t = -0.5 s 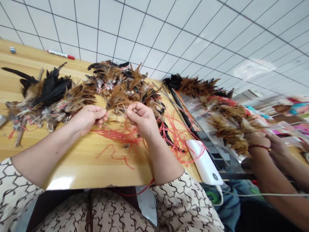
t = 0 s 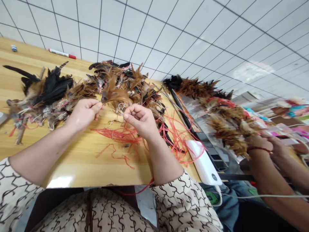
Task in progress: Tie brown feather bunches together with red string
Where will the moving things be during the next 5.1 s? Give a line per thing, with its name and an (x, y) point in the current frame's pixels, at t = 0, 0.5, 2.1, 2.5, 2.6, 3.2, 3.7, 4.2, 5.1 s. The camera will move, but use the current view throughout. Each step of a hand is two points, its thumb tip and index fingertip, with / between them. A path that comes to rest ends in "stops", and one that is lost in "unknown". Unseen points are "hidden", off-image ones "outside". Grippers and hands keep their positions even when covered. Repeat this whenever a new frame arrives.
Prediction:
brown feather bunch: (113, 93) (121, 100) (125, 117) (128, 104) (122, 97) (127, 124) (135, 129) (128, 102) (131, 110)
short thin piece of string: (121, 109) (114, 112) (121, 117) (114, 114) (109, 114) (116, 115) (119, 121) (114, 114) (114, 124)
left hand: (104, 106)/(105, 111) (111, 113)/(112, 118) (109, 120)/(108, 126) (110, 111)/(108, 119) (104, 106)/(104, 112) (105, 125)/(111, 127) (118, 126)/(111, 132) (119, 112)/(111, 120) (116, 119)/(108, 126)
right hand: (120, 114)/(125, 117) (111, 116)/(115, 119) (127, 114)/(132, 119) (117, 117)/(117, 120) (114, 121)/(112, 126) (119, 118)/(119, 121) (126, 112)/(129, 115) (118, 113)/(123, 116) (116, 119)/(116, 125)

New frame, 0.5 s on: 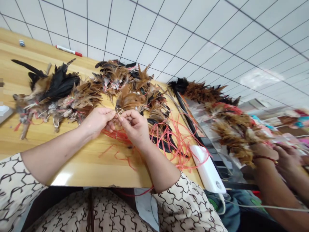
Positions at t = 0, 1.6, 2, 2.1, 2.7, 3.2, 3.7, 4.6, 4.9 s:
brown feather bunch: (127, 101) (130, 117) (135, 105) (128, 97) (131, 125) (141, 131) (135, 103) (138, 112) (129, 101)
short thin piece of string: (119, 112) (126, 118) (120, 114) (115, 114) (122, 116) (125, 122) (120, 114) (119, 125) (117, 117)
left hand: (116, 113)/(118, 118) (114, 120)/(112, 126) (116, 111)/(113, 119) (110, 105)/(110, 112) (109, 125)/(115, 127) (124, 127)/(116, 133) (125, 112)/(116, 120) (122, 119)/(113, 126) (117, 113)/(116, 119)
right hand: (116, 116)/(120, 120) (135, 116)/(139, 121) (122, 117)/(122, 120) (119, 122)/(117, 126) (125, 119)/(124, 122) (133, 113)/(135, 116) (123, 114)/(128, 116) (121, 120)/(121, 126) (121, 121)/(118, 125)

